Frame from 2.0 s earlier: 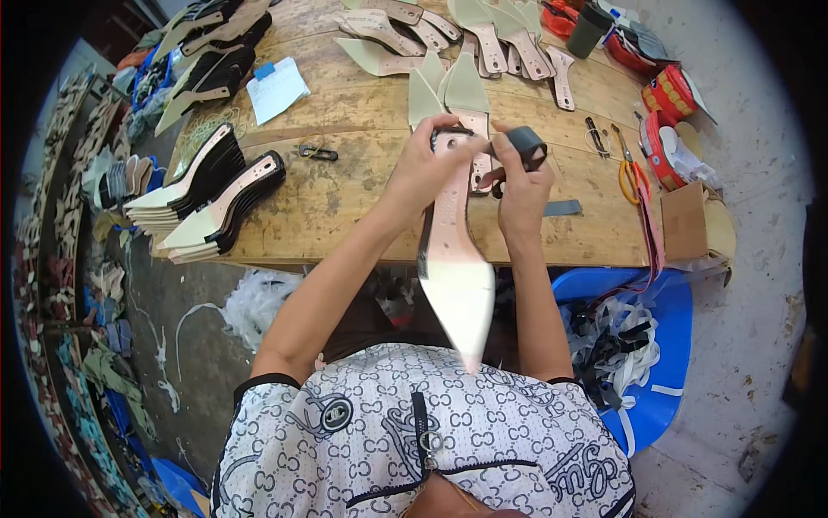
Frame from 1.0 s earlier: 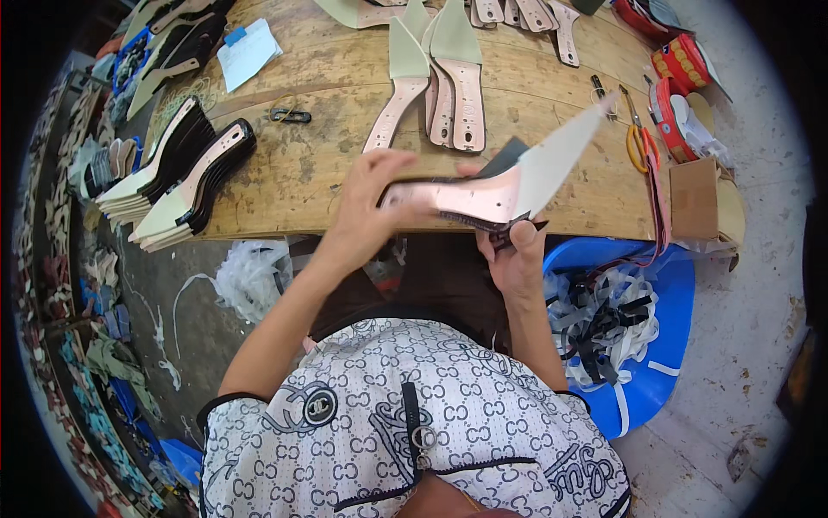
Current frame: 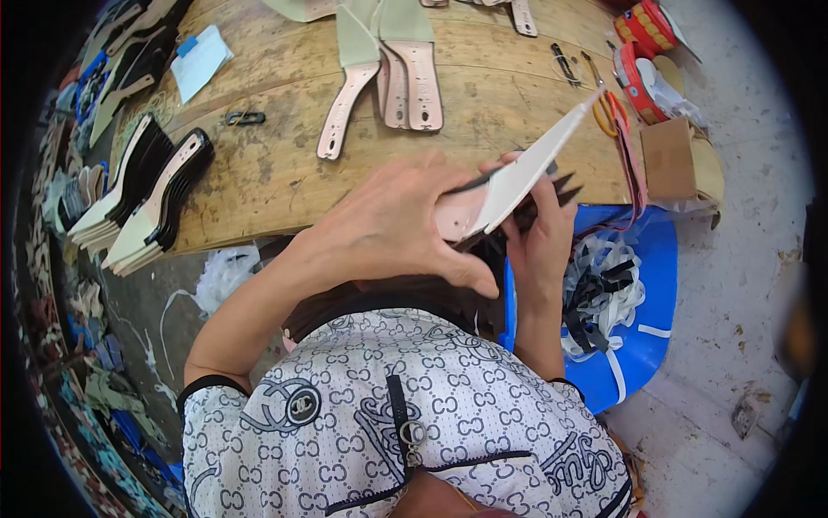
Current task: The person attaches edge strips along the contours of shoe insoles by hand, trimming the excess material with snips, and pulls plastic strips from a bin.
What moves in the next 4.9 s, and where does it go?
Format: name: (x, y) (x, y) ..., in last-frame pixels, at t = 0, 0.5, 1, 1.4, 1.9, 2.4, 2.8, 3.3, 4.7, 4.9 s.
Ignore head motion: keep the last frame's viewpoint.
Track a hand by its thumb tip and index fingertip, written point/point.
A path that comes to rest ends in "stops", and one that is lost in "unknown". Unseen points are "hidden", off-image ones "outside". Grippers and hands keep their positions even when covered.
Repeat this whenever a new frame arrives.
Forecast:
pink and cream insole with black edging: (463, 211) (474, 226) (405, 235) (386, 237) (408, 261) (392, 262) (352, 241) (303, 146) (364, 277) (348, 272)
black thread snips: (549, 198) (523, 208) (500, 217) (483, 223) (462, 203) (433, 208) (402, 184) hidden (421, 201) (403, 220)
short black and grey edge strip: (480, 160) (542, 138) (470, 144) (459, 132) stops
left hand: (481, 286)/(466, 189) (473, 305)/(488, 194) (391, 306)/(422, 201) (392, 304)/(388, 222) (407, 252)/(420, 260) (378, 250)/(376, 240) (349, 187)/(365, 194) (247, 113)/(216, 96) (373, 229)/(403, 249) (354, 265)/(374, 247)
right hand: (524, 174)/(508, 156) (534, 160)/(534, 169) (470, 194)/(447, 207) (476, 200)/(458, 190) (425, 199)/(411, 196) (398, 200)/(383, 200) (373, 176)/(357, 173) (371, 191)/(372, 215) (393, 199)/(393, 217) (424, 182)/(429, 169)

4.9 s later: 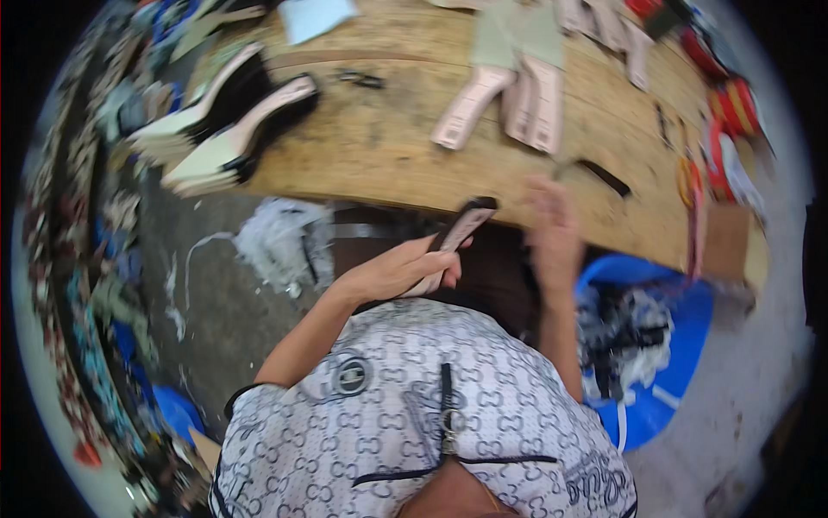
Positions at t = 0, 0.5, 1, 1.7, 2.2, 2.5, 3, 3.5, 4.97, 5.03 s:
pink and cream insole with black edging: (440, 259) (237, 110) (238, 106) (263, 121) stops
black thread snips: (504, 227) (453, 249) (477, 267) (534, 309) (669, 344) (635, 307) (519, 209) hidden hidden (558, 281)
short black and grey edge strip: (582, 164) (445, 190) hidden hidden hidden hidden hidden hidden hidden hidden
long black and grey edge strip: hidden hidden (581, 316) (597, 324) (545, 303) (463, 298) (475, 249) (515, 296) (558, 325) (558, 325)
bunch of clear plastic strips: hidden hidden (606, 270) (606, 270) (606, 270) (606, 270) (606, 270) (573, 265) (611, 281) (606, 279)
left hand: (454, 255)/(469, 243) (271, 104)/(268, 85) (275, 97)/(264, 72) (535, 216)/(558, 242) (138, 132)/(144, 144) (266, 165)/(274, 146) (449, 247)/(461, 263) (445, 191)/(453, 201) (538, 272)/(558, 223) (544, 291)/(575, 244)
right hand: (538, 199)/(543, 189) (457, 258)/(459, 249) (581, 336)/(585, 322) (517, 304)/(549, 270) (645, 312)/(640, 311) (688, 332)/(693, 332) (497, 203)/(473, 203) (595, 289)/(601, 275) (592, 289)/(595, 278) (549, 280)/(552, 264)

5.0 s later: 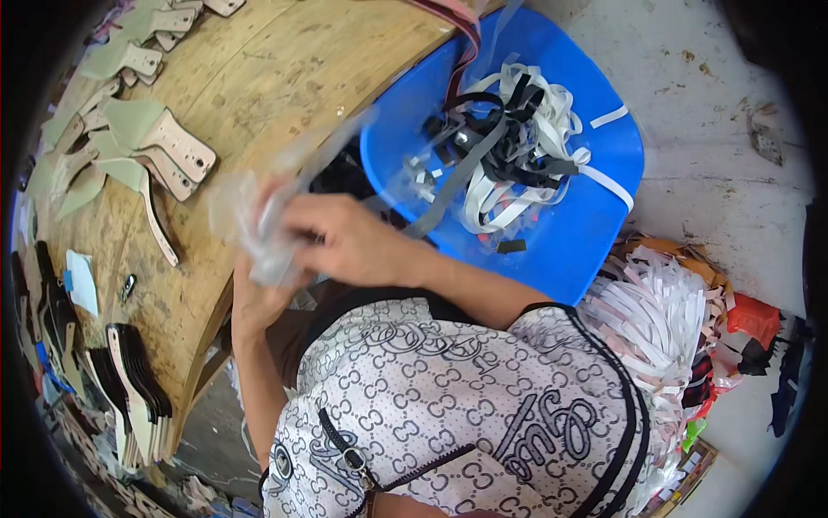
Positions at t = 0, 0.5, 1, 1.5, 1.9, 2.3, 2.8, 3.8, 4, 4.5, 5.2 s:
black thread snips: (305, 236) (320, 227) (335, 218) (392, 182) (416, 168) (392, 171) (327, 183) hidden hidden (626, 114) (435, 170)
long black and grey edge strip: (433, 214) (433, 214) (433, 214) (433, 214) (433, 214) (433, 214) (433, 214) (395, 242) (400, 241) (395, 227) (377, 219)
bunch of clear plastic strips: (265, 220) (227, 281) (275, 189) (167, 399) (217, 382) (261, 227) (213, 399) hidden hidden hidden hidden
clear plastic strip: hidden hidden hidden hidden hidden hidden hidden hidden hidden (579, 85) (354, 105)
left hand: (308, 257)/(282, 194) (225, 288)/(225, 272) (262, 203)/(293, 182) (163, 446)/(139, 438) (238, 377)/(225, 364) (315, 257)/(279, 200) (205, 414)/(200, 404) (336, 280)/(322, 251) (328, 276)/(315, 254) (318, 272)/(306, 235) (369, 121)/(396, 152)
right hand: (293, 251)/(284, 235) (497, 27)/(509, 31) (315, 225)/(309, 218) (404, 164)/(396, 165) (429, 171)/(417, 152) (340, 187)/(336, 189) (313, 197)/(305, 190) (479, 174)/(479, 173) (463, 212)/(470, 203) (594, 94)/(583, 100) (432, 185)/(421, 152)

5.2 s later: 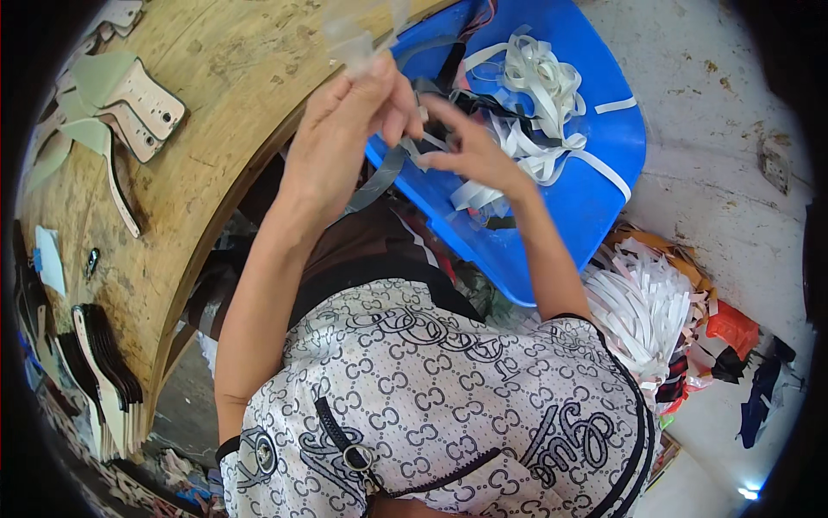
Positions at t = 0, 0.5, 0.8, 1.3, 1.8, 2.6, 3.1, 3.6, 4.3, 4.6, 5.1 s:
black thread snips: (437, 133) hidden hidden hidden hidden hidden (172, 282) (224, 248) (279, 218) hidden hidden
long black and grey edge strip: (378, 184) (378, 184) (378, 184) (315, 216) (207, 294) (199, 376) (168, 363) (354, 106) (253, 235) (320, 153) (386, 123)
clear plastic strip: (362, 45) (188, 309) (232, 437) hidden hidden hidden hidden hidden hidden hidden hidden
long clear backing film: hidden hidden hidden hidden hidden hidden hidden (278, 363) (239, 343) (239, 288) (294, 375)
tangle of white and black strips: (524, 117) (522, 100) (502, 106) stops
left hand: (379, 65)/(406, 106) (180, 322)/(195, 329) (263, 456)/(246, 446) (314, 236)/(302, 224) (229, 332)/(233, 331) (166, 322)/(135, 302) (177, 310)/(125, 297) (256, 444)/(246, 443) (253, 270)/(212, 266) (244, 293)/(253, 289) (265, 467)/(263, 467)
right hand: (432, 149)/(423, 112) (574, 72)/(584, 71) (575, 71)/(587, 68) (321, 138)/(319, 145) (282, 155)/(300, 152) (179, 274)/(151, 248) (181, 322)/(172, 306) outside (286, 218)/(260, 212) (275, 210)/(248, 194) outside

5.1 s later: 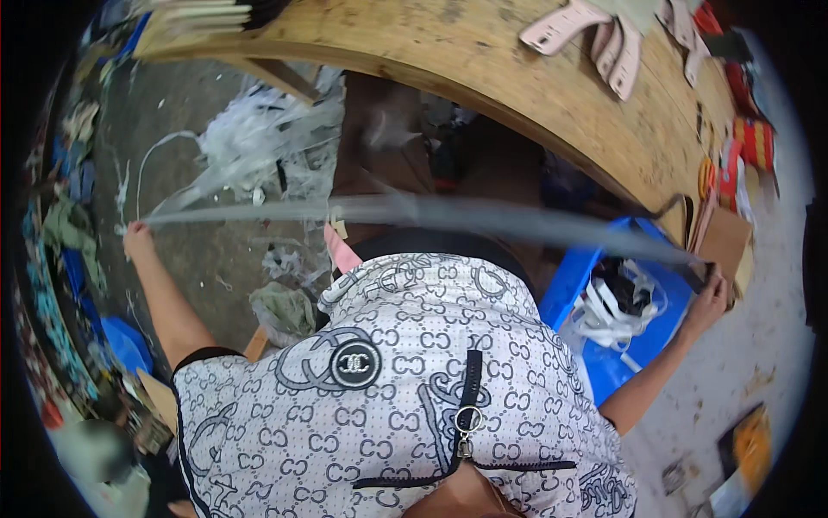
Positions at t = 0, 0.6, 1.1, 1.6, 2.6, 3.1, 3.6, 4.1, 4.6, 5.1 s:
pink and cream pointed insole: (580, 16) (580, 16) (580, 16) (580, 16) (580, 16) (580, 16) (580, 16) (580, 16) (580, 16) (600, 28)
black thread snips: hidden hidden (545, 234) hidden hidden (617, 188) (599, 183) (612, 180) (623, 177) (628, 195)
long black and grey edge strip: (595, 236) (522, 232) (484, 222) (446, 162) (481, 270) (592, 150) (556, 145) (548, 163) (604, 157) (547, 211)
long clear backing film: (259, 211) (322, 185) hidden hidden hidden hidden hidden hidden hidden hidden
left hand: (145, 226)/(143, 224) (247, 180)/(238, 168) (398, 187)/(401, 196) (444, 138)/(480, 128) (105, 104)/(107, 111) (585, 167)/(605, 139) (581, 150)/(581, 153) (565, 172)/(558, 174) (623, 158)/(625, 152) (625, 16)/outside
right hand: (718, 272)/(715, 266) (602, 228)/(604, 212) (521, 234)/(522, 247) (470, 188)/(434, 172) (672, 340)/(663, 351) (602, 163)/(595, 172) (615, 166)/(583, 157) (577, 171)/(573, 166) (608, 168)/(608, 181) (614, 177)/(611, 174)

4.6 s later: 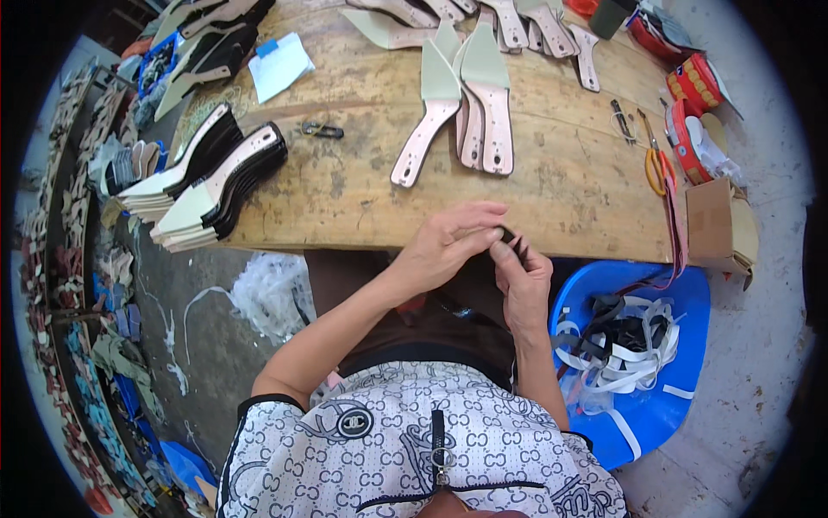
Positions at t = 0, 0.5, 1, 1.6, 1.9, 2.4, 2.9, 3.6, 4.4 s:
pink and cream pointed insole: (440, 107) (458, 113) (419, 248) (454, 231) (459, 284) (410, 252) (432, 317) (437, 298) (439, 318)
black thread snips: (516, 247) (540, 256) (481, 225) (509, 216) (487, 229) (474, 272) (528, 275) (540, 258) (553, 241)
long black and grey edge strip: (502, 236) (485, 302) (454, 216) (496, 203) (497, 201) (499, 198) (506, 276) (489, 225) (503, 260)
left hand: (493, 238)/(502, 226) (466, 88)/(435, 81) (395, 197)/(407, 200) (448, 190)/(437, 176) (434, 299)/(471, 225) (404, 247)/(428, 254) (415, 357)/(429, 297) (459, 323)/(467, 276) (456, 295)/(441, 296)
right hand: (495, 250)/(504, 259) (518, 248)/(518, 246) (458, 213)/(457, 211) (490, 205)/(493, 207) (460, 231)/(453, 231) (443, 268)/(435, 273) (501, 277)/(486, 278) (537, 206)/(483, 209) (557, 225)/(539, 239)

